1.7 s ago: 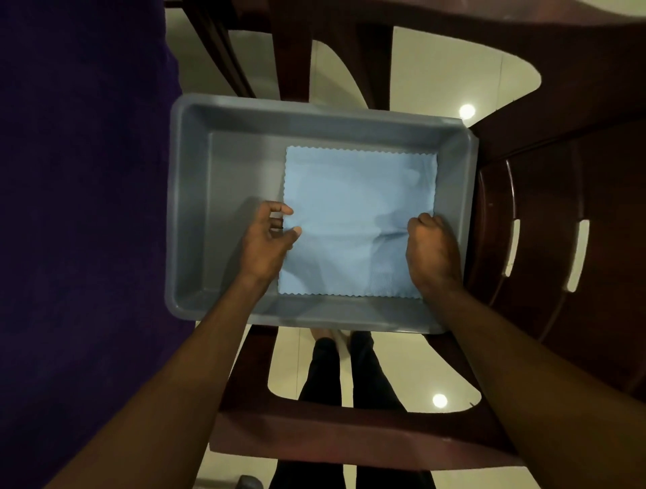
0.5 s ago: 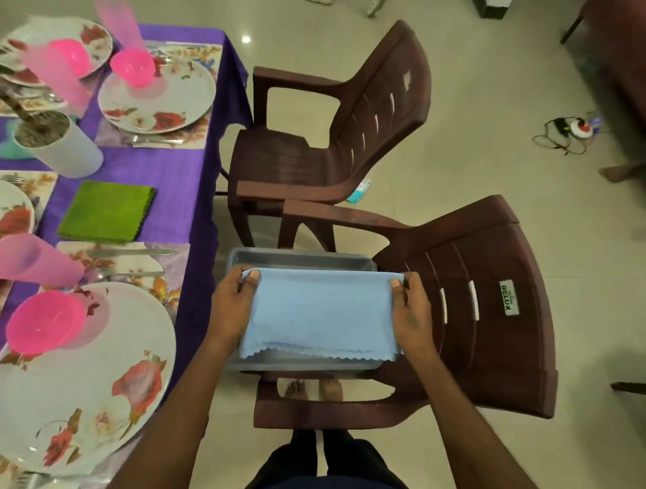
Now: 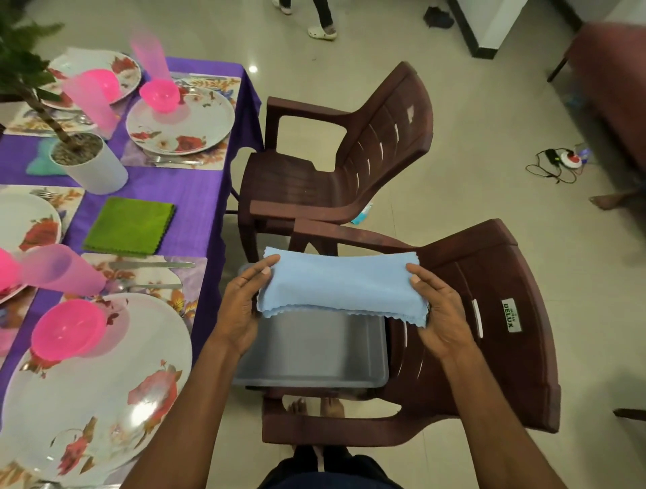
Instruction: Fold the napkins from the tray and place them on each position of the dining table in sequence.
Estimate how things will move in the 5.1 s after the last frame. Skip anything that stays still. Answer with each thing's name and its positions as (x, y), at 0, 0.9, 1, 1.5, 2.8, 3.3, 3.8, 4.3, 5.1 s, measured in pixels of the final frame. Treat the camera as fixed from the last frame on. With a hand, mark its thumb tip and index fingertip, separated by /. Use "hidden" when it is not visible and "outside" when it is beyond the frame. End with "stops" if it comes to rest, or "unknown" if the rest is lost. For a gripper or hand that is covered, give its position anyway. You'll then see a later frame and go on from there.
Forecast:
light blue napkin: (343, 286) (322, 277) (315, 275) (339, 276) (331, 302) (331, 296) (337, 327) (331, 309) (276, 419)
left hand: (273, 270)/(278, 262) (316, 287)/(313, 233) (331, 294)/(326, 236) (354, 299)/(335, 232) (338, 260)/(336, 213) (311, 222)/(297, 199) (307, 295)/(305, 286) (294, 292)/(296, 273) (195, 427)/(198, 431)
right hand: (409, 282)/(405, 270) (376, 300)/(375, 279) (359, 279)/(357, 263) (339, 287)/(337, 266) (330, 295)/(340, 267) (331, 310)/(334, 297) (342, 316)/(352, 290) (364, 290)/(363, 287) (315, 362)/(315, 367)

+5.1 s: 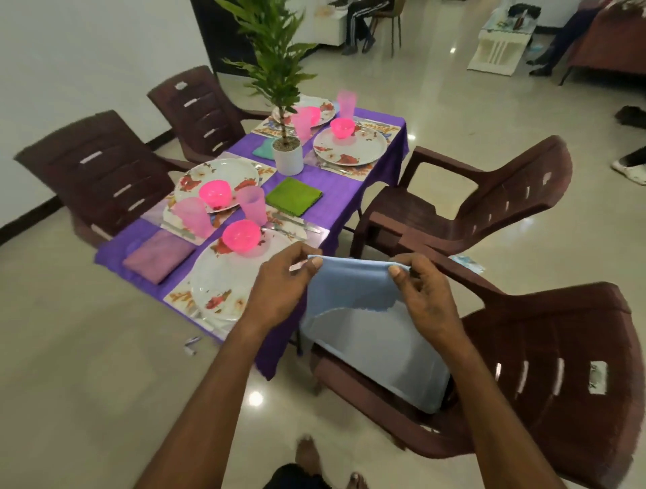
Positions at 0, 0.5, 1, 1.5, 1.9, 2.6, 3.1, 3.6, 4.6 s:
light blue napkin: (353, 285) (193, 314) (4, 292) outside outside outside outside outside (152, 29)
left hand: (315, 257)/(314, 264) (130, 282)/(143, 291) outside outside outside outside outside outside (159, 27)/(163, 27)
right hand: (390, 266)/(388, 272) (213, 267)/(215, 277) (19, 286)/(31, 262) outside outside outside outside outside (152, 18)/(151, 16)

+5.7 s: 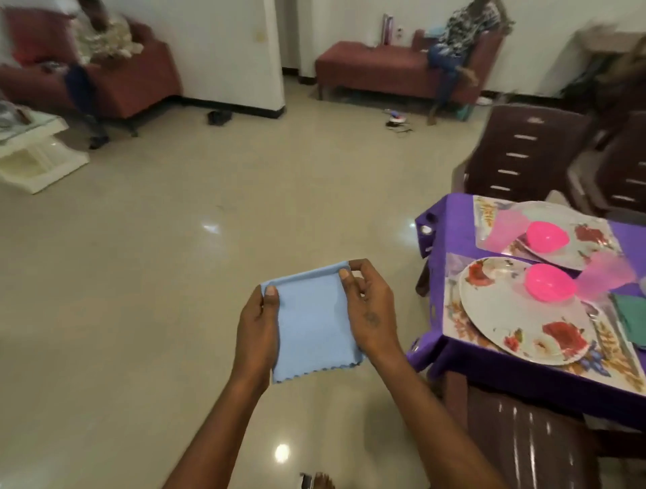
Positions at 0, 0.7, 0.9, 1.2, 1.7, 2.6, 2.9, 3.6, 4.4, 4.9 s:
light blue napkin: (313, 323) (424, 196) (448, 204) (461, 223) (462, 229) stops
left hand: (272, 286)/(289, 298) (420, 181)/(419, 184) (444, 189)/(447, 188) (457, 207)/(469, 203) (453, 217)/(470, 217) (457, 221)/(475, 221) (457, 221)/(475, 221) (468, 214)/(481, 217) (463, 218)/(482, 216) (459, 219)/(478, 220)
right hand: (345, 271)/(342, 277) (464, 186)/(462, 187) (474, 210)/(478, 211) (467, 237)/(475, 237) (471, 243)/(473, 242) (475, 246)/(474, 245) (474, 246)/(474, 245) (477, 244)/(477, 244) (475, 245)/(475, 247) (476, 230)/(480, 247)

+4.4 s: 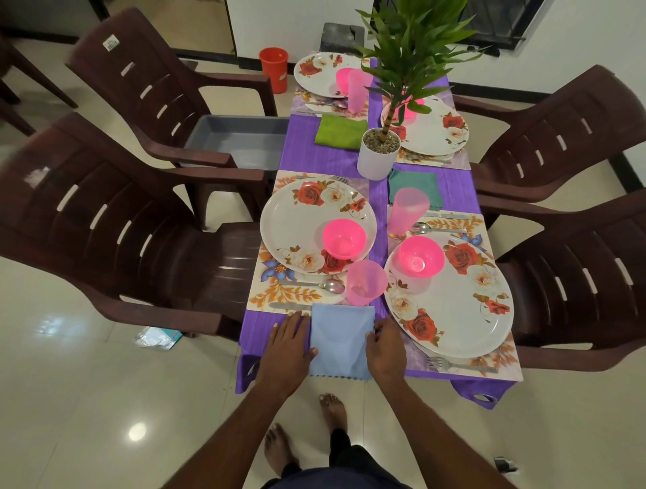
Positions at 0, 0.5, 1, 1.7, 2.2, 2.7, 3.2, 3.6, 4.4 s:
left hand: (316, 343)/(304, 312) (314, 348)/(314, 319) (312, 337)/(304, 310) (312, 327)/(303, 301) (313, 329)/(303, 300) (319, 340)/(315, 311) (316, 331)/(306, 300) (307, 318)/(302, 290) (305, 313)/(299, 284)
right hand: (370, 331)/(374, 332) (369, 334)/(372, 324) (371, 341)/(371, 326) (367, 339)/(370, 324) (366, 340)/(371, 326) (359, 350)/(371, 329) (370, 344)/(369, 330) (357, 337)/(366, 315) (354, 339)/(365, 317)

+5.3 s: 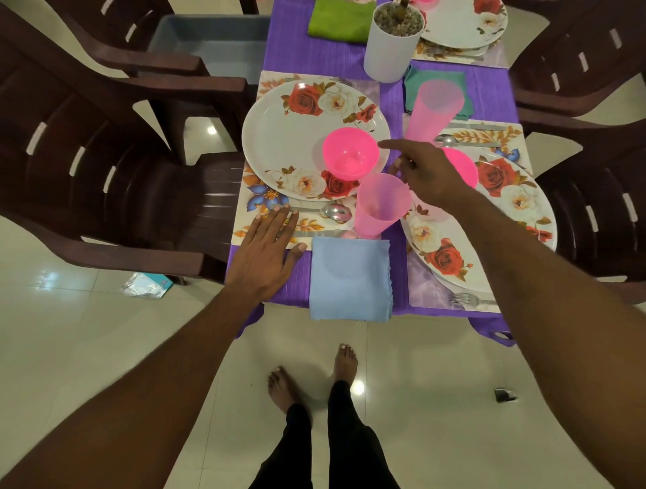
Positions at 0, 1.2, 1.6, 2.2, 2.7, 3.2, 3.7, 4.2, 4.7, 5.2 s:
translucent pink cup: (381, 205) (381, 205) (381, 202) (377, 194) (376, 188) stops
left hand: (301, 245)/(293, 212) (299, 254)/(301, 235) (300, 254)/(299, 234) (300, 253)/(299, 232) (301, 247)/(297, 218) (301, 245)/(293, 214) (298, 249)/(295, 225) (300, 247)/(294, 217) stops
right hand: (411, 163)/(386, 147) (373, 248)/(402, 218) (354, 227)/(384, 214) (355, 222)/(381, 214) (355, 219)/(383, 209) (348, 253)/(379, 235) (324, 283)/(350, 253) (324, 277)/(352, 249) (364, 226)/(383, 220) (366, 229)/(381, 214)

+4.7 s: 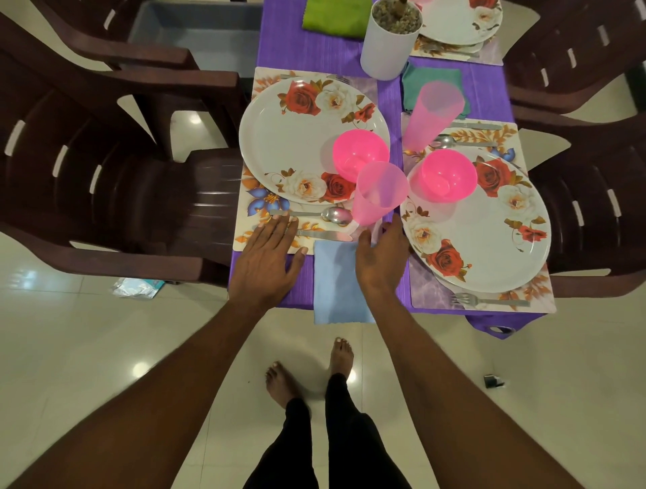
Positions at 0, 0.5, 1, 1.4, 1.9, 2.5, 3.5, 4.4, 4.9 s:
translucent pink cup: (433, 116) (433, 116) (433, 116) (433, 116) (433, 116) (433, 116) (430, 121) (423, 125) (423, 125)
left hand: (302, 250)/(291, 221) (300, 250)/(290, 220) (312, 246)/(301, 214) (434, 277)/(436, 239) (448, 257)/(428, 213) (433, 261)/(411, 219) (437, 261)/(411, 220) stops
right hand: (366, 230)/(384, 223) (368, 232)/(382, 217) (443, 261)/(453, 245) (483, 184)/(490, 176) (463, 169)/(459, 156) (463, 133)/(480, 98) (454, 130)/(451, 104) (460, 155)/(455, 143) (465, 141)/(462, 129)

